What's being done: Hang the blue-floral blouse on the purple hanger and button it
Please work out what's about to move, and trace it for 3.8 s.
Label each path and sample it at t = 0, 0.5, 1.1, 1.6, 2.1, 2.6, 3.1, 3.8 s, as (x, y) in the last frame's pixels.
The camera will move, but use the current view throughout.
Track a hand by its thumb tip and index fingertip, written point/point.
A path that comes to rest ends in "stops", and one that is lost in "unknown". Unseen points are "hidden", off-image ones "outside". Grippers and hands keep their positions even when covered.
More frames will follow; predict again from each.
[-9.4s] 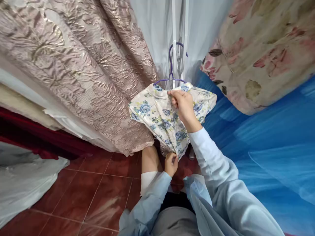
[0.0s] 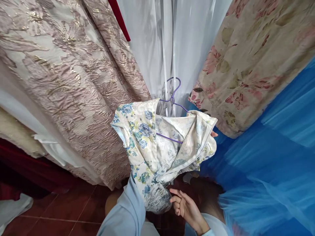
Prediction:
right hand: (179, 191)/(170, 192) (176, 186)/(170, 185) (168, 170)/(170, 173) (171, 173)/(174, 182) (177, 175)/(180, 185) (173, 175)/(175, 185) (172, 129)/(172, 137) (176, 126)/(175, 131)

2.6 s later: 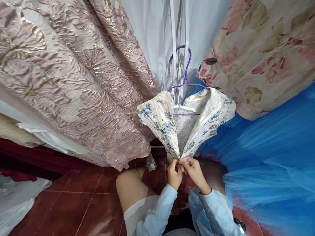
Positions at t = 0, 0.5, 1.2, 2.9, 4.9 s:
blue-floral white blouse: (181, 123) (176, 124) (181, 125) (191, 123) (207, 174)
left hand: (180, 164)/(181, 164) (181, 166)/(182, 166) (170, 127)/(172, 119) (157, 128)/(159, 133) (196, 191)/(199, 185)
right hand: (180, 159)/(182, 168) (182, 111)/(180, 121) (188, 107)/(185, 114) (173, 159)/(177, 144) (220, 162)/(208, 157)

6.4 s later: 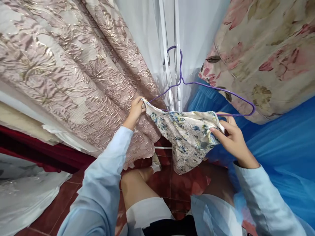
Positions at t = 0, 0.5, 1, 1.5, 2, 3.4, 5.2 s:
blue-floral white blouse: (186, 134) (178, 127) (183, 135) (179, 140) (178, 140) (183, 127) (168, 133)
purple wire hanger: (181, 83) (183, 83) (180, 85) (181, 84) (179, 86) (191, 73) (164, 89)
left hand: (145, 100)/(145, 100) (140, 88)/(141, 89) (146, 99)/(149, 107) (148, 110)/(156, 101) (158, 86)/(162, 90) (167, 88)/(158, 98) unknown
right hand: (210, 129)/(211, 131) (205, 114)/(203, 114) (204, 121)/(200, 119) (206, 122)/(203, 120) (202, 127)/(199, 126) (248, 95)/(221, 97) (171, 159)/(173, 160)

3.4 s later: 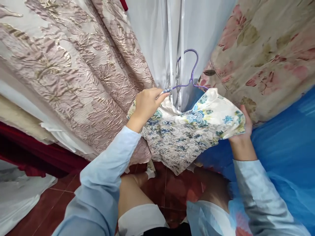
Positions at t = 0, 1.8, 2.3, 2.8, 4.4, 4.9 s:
blue-floral white blouse: (182, 130) (166, 137) (169, 135) (172, 119) (167, 129) (168, 127)
purple wire hanger: (191, 83) (167, 95) stops
right hand: (238, 105)/(216, 105) (169, 162)/(170, 163) (170, 168)/(172, 173) (171, 167)/(173, 172) (168, 115)/(168, 123) (171, 151)/(171, 153)

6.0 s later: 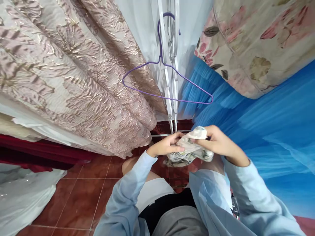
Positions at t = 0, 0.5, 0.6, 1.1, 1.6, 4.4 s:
blue-floral white blouse: (190, 147) (181, 124) (177, 123) (168, 108) (171, 111) (164, 119)
purple wire hanger: (160, 63) (160, 63) (160, 63) (160, 63) (160, 62) (179, 67)
left hand: (184, 147)/(185, 141) (150, 141)/(151, 140) (139, 137)/(140, 134) (125, 92)/(121, 91) (134, 76)/(134, 74) (172, 149)/(176, 145)
right hand: (192, 139)/(193, 143) (196, 81)/(198, 85) (191, 84)/(190, 84) (192, 83)/(191, 78) (196, 83)/(196, 79) (174, 149)/(177, 150)

